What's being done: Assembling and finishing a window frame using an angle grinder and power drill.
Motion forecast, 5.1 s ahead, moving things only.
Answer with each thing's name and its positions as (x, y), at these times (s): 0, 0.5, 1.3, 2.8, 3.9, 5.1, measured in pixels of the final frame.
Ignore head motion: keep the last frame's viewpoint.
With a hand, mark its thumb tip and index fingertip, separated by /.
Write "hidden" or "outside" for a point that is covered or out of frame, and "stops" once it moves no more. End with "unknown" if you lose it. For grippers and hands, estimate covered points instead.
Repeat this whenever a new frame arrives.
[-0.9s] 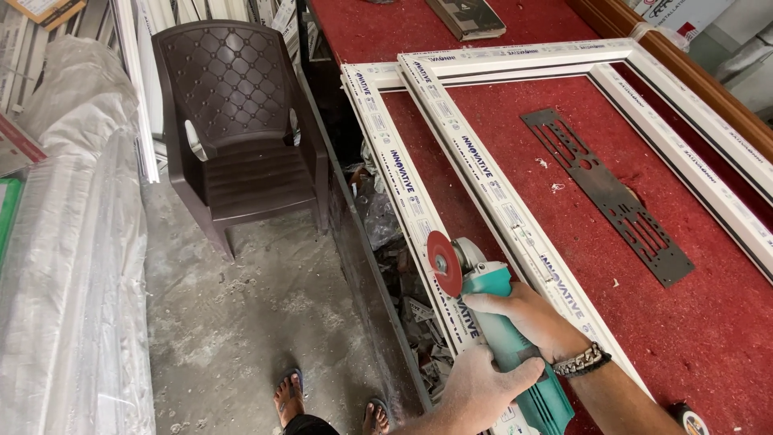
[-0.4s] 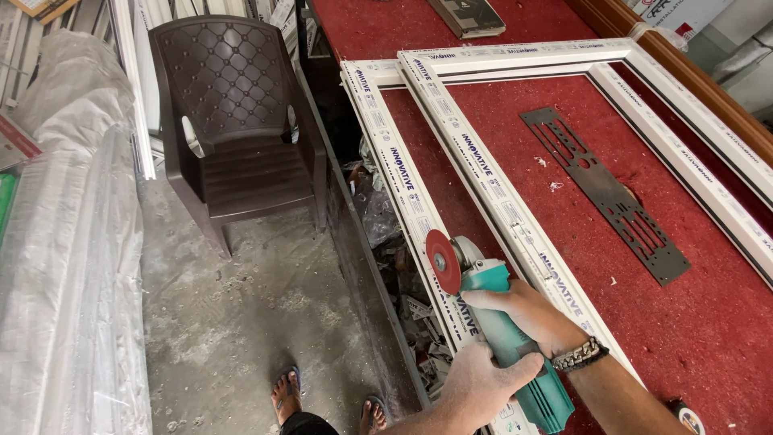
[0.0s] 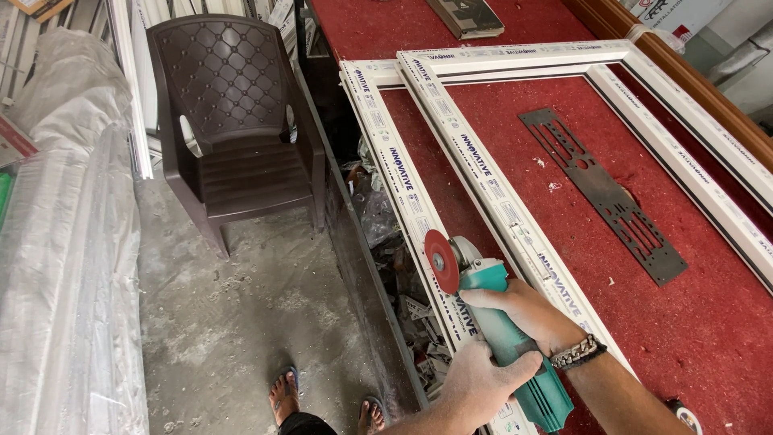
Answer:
teal angle grinder with red disc: (496, 319) (496, 322) (497, 319) (498, 323) (526, 318) outside
left hand: (538, 359)/(529, 367) (539, 360)/(531, 367) (539, 358)/(528, 375) (544, 364)/(521, 389) (564, 385)/(522, 377) outside
right hand: (468, 296)/(472, 305) (466, 298)/(470, 309) (467, 293)/(468, 302) (469, 298)/(474, 312) (502, 293)/(496, 294) outside

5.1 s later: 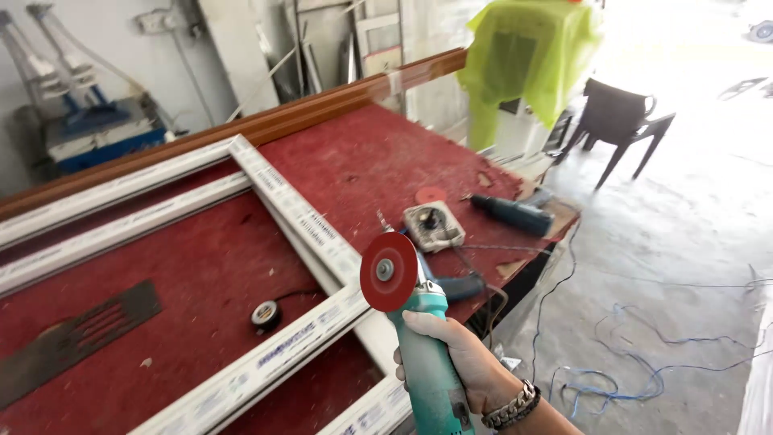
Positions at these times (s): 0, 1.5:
teal angle grinder with red disc: (423, 348) (447, 143)
left hand: (479, 353)/(454, 377) (483, 187)/(465, 186)
right hand: (411, 312)/(397, 331) (540, 225)/(534, 223)

